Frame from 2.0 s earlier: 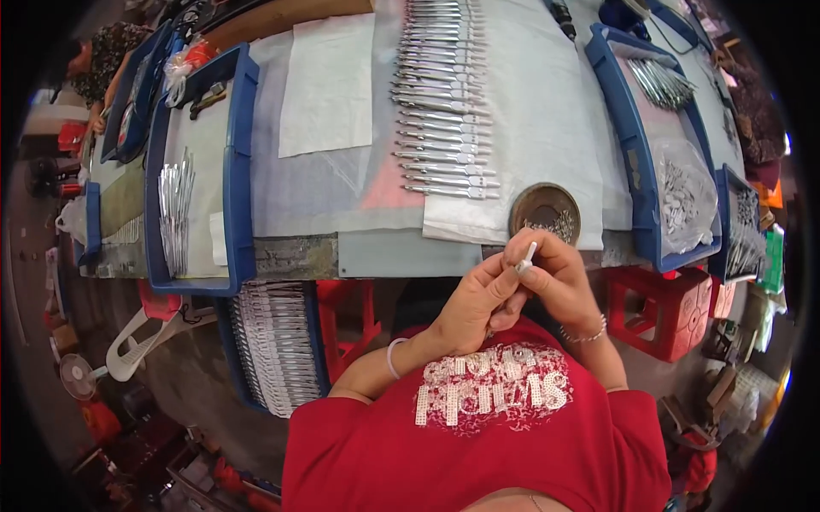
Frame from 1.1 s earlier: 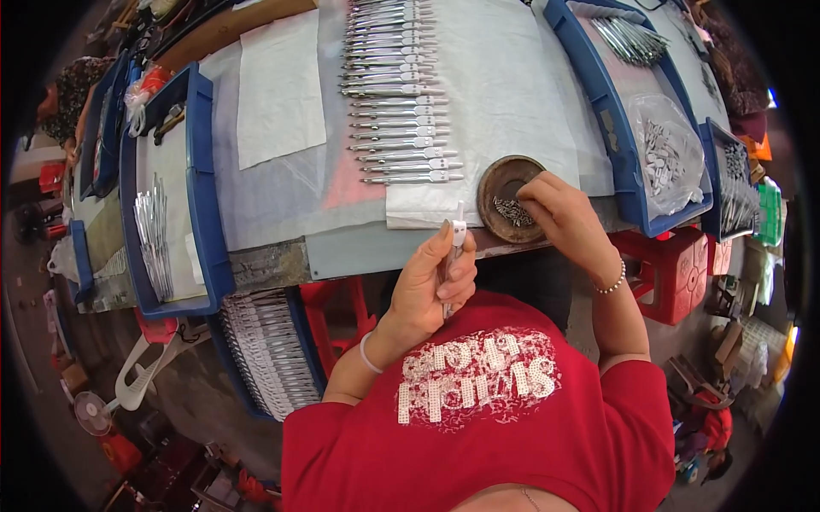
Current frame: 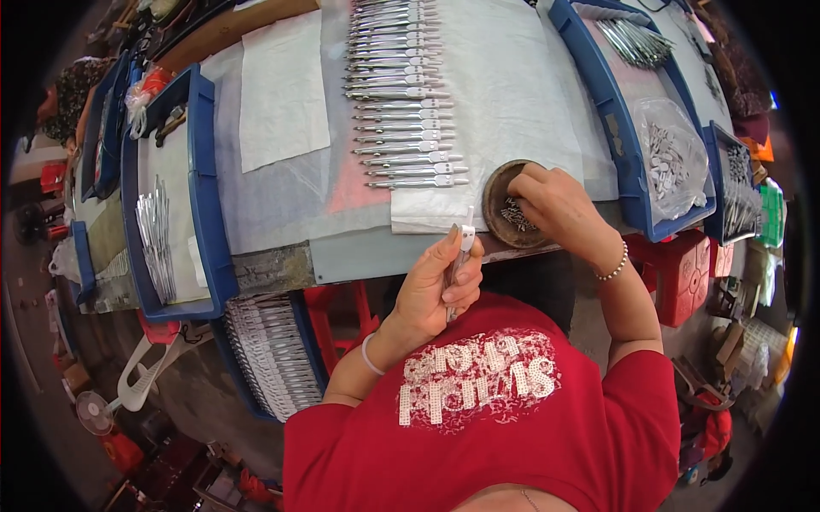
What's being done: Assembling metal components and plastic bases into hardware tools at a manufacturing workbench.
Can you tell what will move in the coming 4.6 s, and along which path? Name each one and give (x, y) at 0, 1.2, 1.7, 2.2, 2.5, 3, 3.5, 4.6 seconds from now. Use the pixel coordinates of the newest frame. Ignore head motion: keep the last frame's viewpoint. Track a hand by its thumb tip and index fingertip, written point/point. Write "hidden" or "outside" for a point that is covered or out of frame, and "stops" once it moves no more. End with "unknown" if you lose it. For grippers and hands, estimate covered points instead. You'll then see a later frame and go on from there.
metal drawing compass with white plastic head: (459, 265) hidden hidden (463, 256) (467, 255) (486, 274) (493, 271) (469, 273)
right hand: (527, 203)/(523, 195) (527, 203)/(523, 193) (527, 194)/(526, 189) (493, 233)/(496, 233) (492, 238)/(498, 233) (522, 159)/(509, 167) (504, 173)/(496, 180) (504, 168)/(497, 156)

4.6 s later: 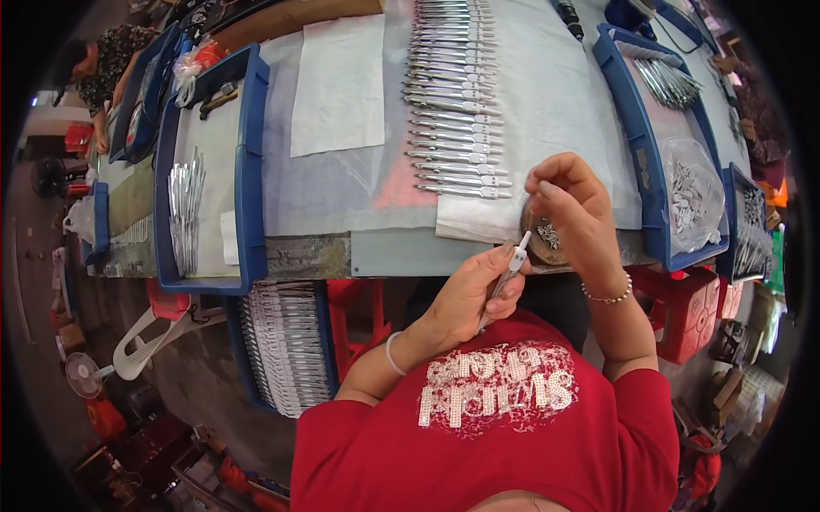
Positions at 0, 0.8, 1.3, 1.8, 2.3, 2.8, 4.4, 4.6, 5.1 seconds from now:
metal drawing compass with white plastic head: (505, 279) (486, 290) (469, 201) (444, 118) hidden hidden hidden hidden hidden
left hand: (504, 246)/(525, 268) (492, 250)/(510, 256) (361, 233)/(362, 178) outside outside/(409, 502) (499, 438)/(517, 427) outside outside (186, 226)/(184, 219)
right hand: (549, 184)/(543, 173) (516, 284)/(507, 266) (518, 191)/(513, 181) (479, 130)/(476, 122) (493, 150)/(492, 137) (502, 252)/(500, 237) (470, 302)/(468, 285) (457, 306)/(450, 291) (445, 305)/(438, 292)

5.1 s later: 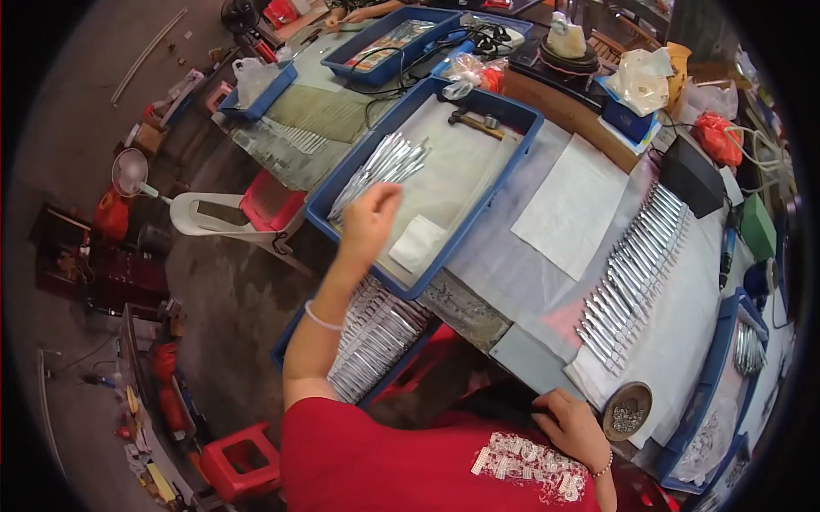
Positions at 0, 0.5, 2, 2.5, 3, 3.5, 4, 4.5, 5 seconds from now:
bunch of flat silver compass legs: hidden hidden (412, 155) (413, 158) (531, 219) (532, 290) stops
flat silver compass leg: hidden hidden hidden hidden hidden hidden (540, 280) (564, 297) (600, 424)
left hand: (398, 199)/(399, 192) (394, 174)/(395, 170) (414, 167)/(411, 159) (410, 166)/(408, 157) (507, 214)/(517, 201) (523, 286)/(536, 280) (532, 277)/(541, 273) (570, 306)/(587, 304) (579, 428)/(594, 421)
right hand: (540, 419)/(542, 408) (534, 420)/(535, 407) (527, 420)/(530, 406) (526, 425)/(529, 411) (518, 427)/(520, 414) (536, 441)/(541, 427) (529, 441)/(533, 426) (541, 444)/(545, 431) (626, 416)/(619, 411)

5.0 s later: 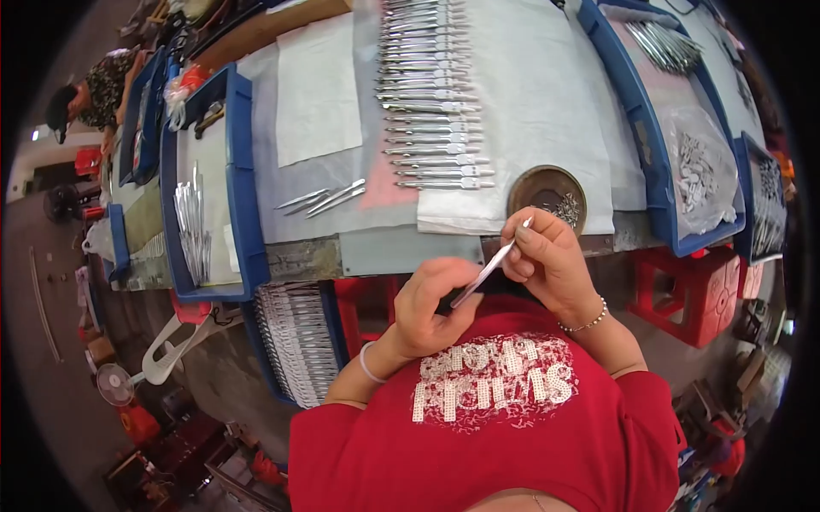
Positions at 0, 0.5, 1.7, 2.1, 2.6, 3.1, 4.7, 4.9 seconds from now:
flat silver compass leg: (491, 265) (523, 283) (561, 216) (555, 233) (553, 241) (554, 244) (548, 239) (546, 244)
left hand: (474, 283)/(472, 271) (523, 286)/(522, 284) (563, 225)/(559, 226) (565, 247)/(550, 238) (558, 259)/(542, 245) (554, 248)/(554, 246) stops
right hand: (523, 230)/(509, 232) (532, 249)/(527, 253) (565, 188)/(560, 195) (563, 198)/(556, 202) (563, 206)/(554, 212) (555, 209)/(554, 216) (553, 201)/(550, 207) (550, 204)/(548, 209)

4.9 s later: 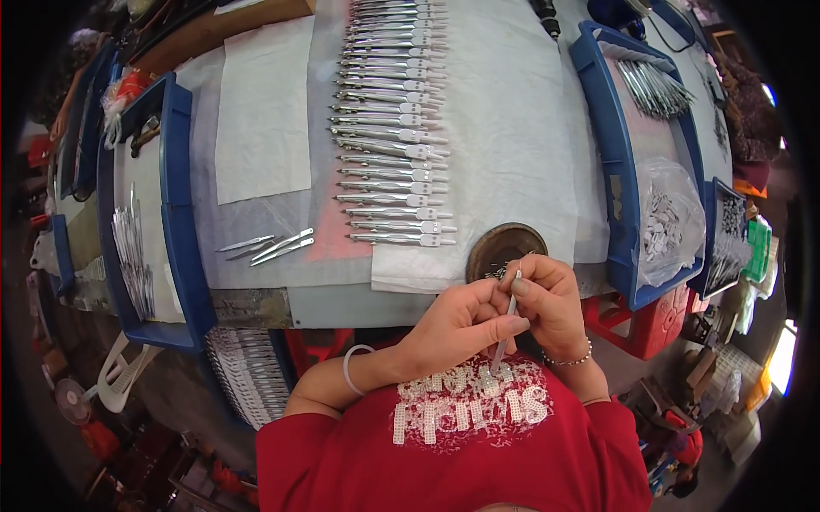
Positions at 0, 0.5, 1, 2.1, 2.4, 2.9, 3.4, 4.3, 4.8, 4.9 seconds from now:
flat silver compass leg: (507, 320) (505, 289) (406, 280) (396, 261) (388, 269) (393, 311) (412, 313) (495, 340) (493, 361) (492, 364)
bunch of pointed silver compass legs: hidden hidden hidden (629, 69) (627, 83) (558, 151) (549, 151) (569, 157) stops
pointed silver compass leg: hidden hidden hidden hidden hidden hidden hidden (519, 350) (509, 360) (507, 362)
left hand: (519, 323)/(515, 320) (495, 297)/(498, 283) (387, 272)/(406, 267) (391, 272)/(414, 271) (391, 275)/(414, 276) (395, 318)/(421, 317) (418, 325)/(437, 308) (490, 344)/(496, 333) (490, 372)/(496, 361) (491, 375)/(496, 364)
right hand: (515, 280)/(512, 282) (536, 269)/(528, 267) (659, 147)/(657, 139) (622, 79)/(621, 76) (642, 110)/(644, 104) (584, 152)/(578, 139) (557, 164)/(552, 158) (519, 354)/(521, 346) (502, 367)/(508, 357) (501, 369)/(507, 360)

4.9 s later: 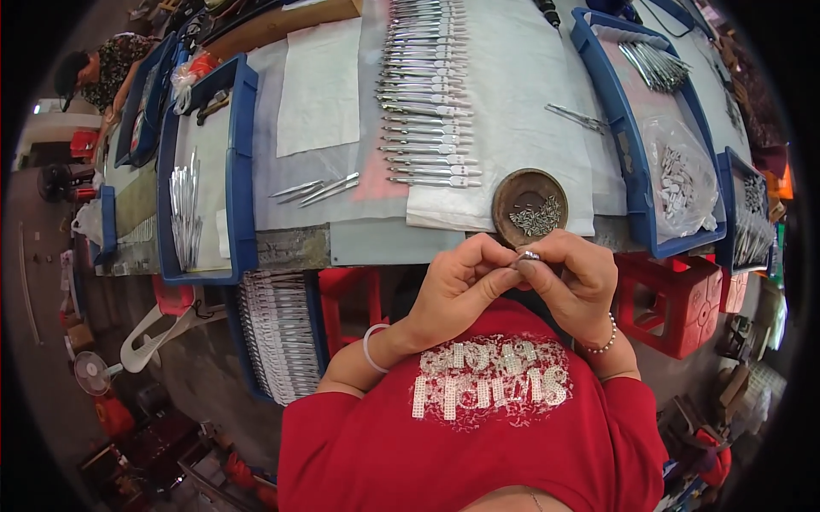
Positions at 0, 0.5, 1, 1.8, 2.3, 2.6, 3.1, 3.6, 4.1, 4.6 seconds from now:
flat silver compass leg: (512, 264) (509, 290) (511, 276) (510, 279) (513, 282) (522, 284) (521, 289) (524, 300) (521, 293) (497, 253)
pointed silver compass leg: (527, 257) (513, 290) (516, 275) (514, 280) (516, 284) (525, 285) (524, 291) (527, 302) (524, 295) (497, 257)
left hand: (513, 274)/(517, 267) (520, 275)/(516, 277) (527, 249)/(519, 250) (534, 253)/(520, 252) (536, 265)/(524, 263) (545, 264)/(530, 263) (545, 274)/(530, 271) (551, 279)/(535, 279) (544, 266)/(532, 268) (501, 244)/(504, 239)
right hand: (522, 265)/(527, 255) (525, 255)/(527, 260) (522, 221)/(529, 235) (532, 223)/(536, 236) (546, 234)/(546, 244) (554, 234)/(553, 245) (555, 245)/(554, 254) (553, 251)/(554, 264) (545, 243)/(545, 256) (573, 145)/(582, 147)

